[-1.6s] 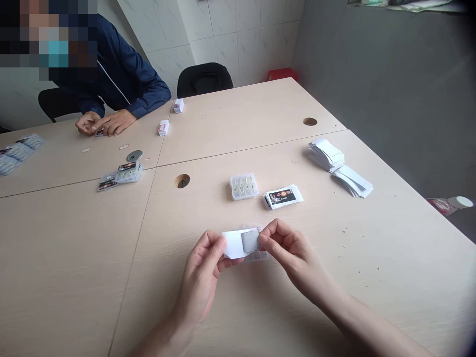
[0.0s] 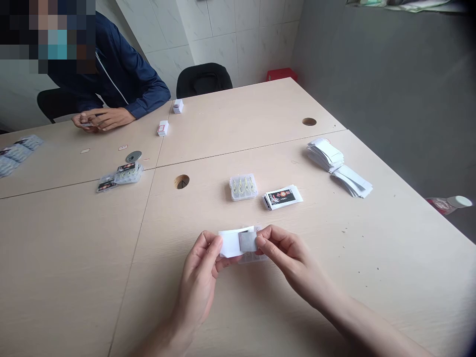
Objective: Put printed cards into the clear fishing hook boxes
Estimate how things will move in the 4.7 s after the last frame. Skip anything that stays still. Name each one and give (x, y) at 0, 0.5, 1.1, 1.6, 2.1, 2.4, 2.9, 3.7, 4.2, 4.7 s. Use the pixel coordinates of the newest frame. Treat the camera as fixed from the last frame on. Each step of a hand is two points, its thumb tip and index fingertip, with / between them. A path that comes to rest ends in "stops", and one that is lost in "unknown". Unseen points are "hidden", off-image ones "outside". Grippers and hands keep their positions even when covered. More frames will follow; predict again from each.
left hand: (224, 237)/(227, 250) (222, 237)/(226, 249) (220, 235)/(227, 244) (219, 236)/(226, 245) (217, 235)/(226, 244) stops

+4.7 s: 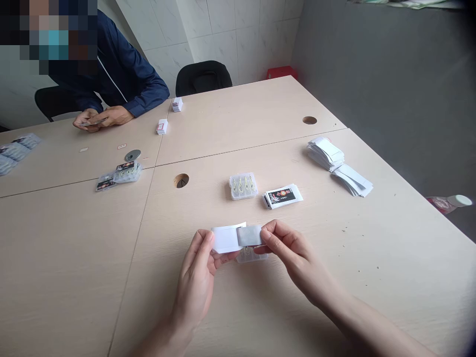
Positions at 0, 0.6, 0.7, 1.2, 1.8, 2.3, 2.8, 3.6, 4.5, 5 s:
left hand: (215, 232)/(222, 244) (214, 233)/(218, 247) (214, 233)/(218, 248) (213, 233)/(223, 241) (229, 239)/(233, 234) (223, 236)/(231, 234) stops

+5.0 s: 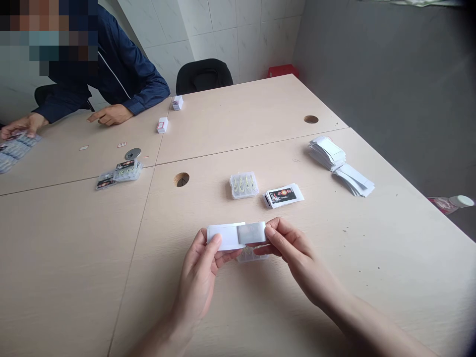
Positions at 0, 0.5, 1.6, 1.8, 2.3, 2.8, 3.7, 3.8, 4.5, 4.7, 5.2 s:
black printed sticker card: (252, 232) (253, 231) (255, 230) (255, 230) (254, 230) (255, 230) (271, 220) (278, 221) (338, 275) (350, 268) (353, 261)
white backing paper: (225, 236) (226, 236) (225, 236) (225, 236) (225, 235) (224, 235) (232, 235) (237, 235) (351, 180) (359, 175) (356, 179)
left hand: (221, 235)/(230, 233) (221, 235)/(229, 233) (220, 234)/(228, 233) (219, 234)/(227, 233) (219, 234)/(227, 234) (218, 233)/(226, 232) (224, 234)/(232, 235) (228, 237)/(233, 241) (353, 175)/(351, 171) (373, 161)/(367, 155) (325, 273)/(331, 266)
right hand: (270, 225)/(266, 243) (271, 223)/(266, 241) (273, 224)/(265, 239) (273, 223)/(263, 238) (275, 222)/(263, 237) (275, 224)/(267, 239) (288, 218)/(271, 227) (303, 220)/(282, 231) (363, 280)/(341, 281) (376, 273)/(352, 279) (370, 280)/(366, 283)

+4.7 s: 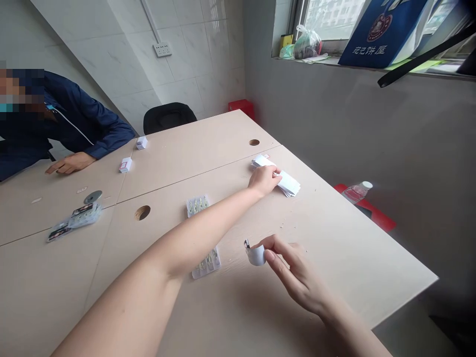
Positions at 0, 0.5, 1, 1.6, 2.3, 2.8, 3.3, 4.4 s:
black printed sticker card: (255, 254) (255, 248) (217, 278) (195, 277) (215, 239) (221, 233) (221, 221) (214, 241)
clear fishing hook box: (205, 262) (205, 262) (205, 262) (205, 262) (200, 260) (201, 256) stops
left hand: (284, 171)/(283, 167) (228, 261)/(239, 255) (213, 340)/(227, 291) (200, 300)/(209, 276) (196, 282)/(194, 242) (196, 276)/(196, 242) (190, 272)/(187, 238) (188, 258)/(192, 240)
right hand: (267, 252)/(259, 262) (265, 259)/(262, 262) (222, 318)/(213, 294) (199, 273)/(194, 276) (209, 236)/(217, 238) (214, 234)/(221, 233) (220, 219)/(224, 218) (210, 237)/(218, 241)

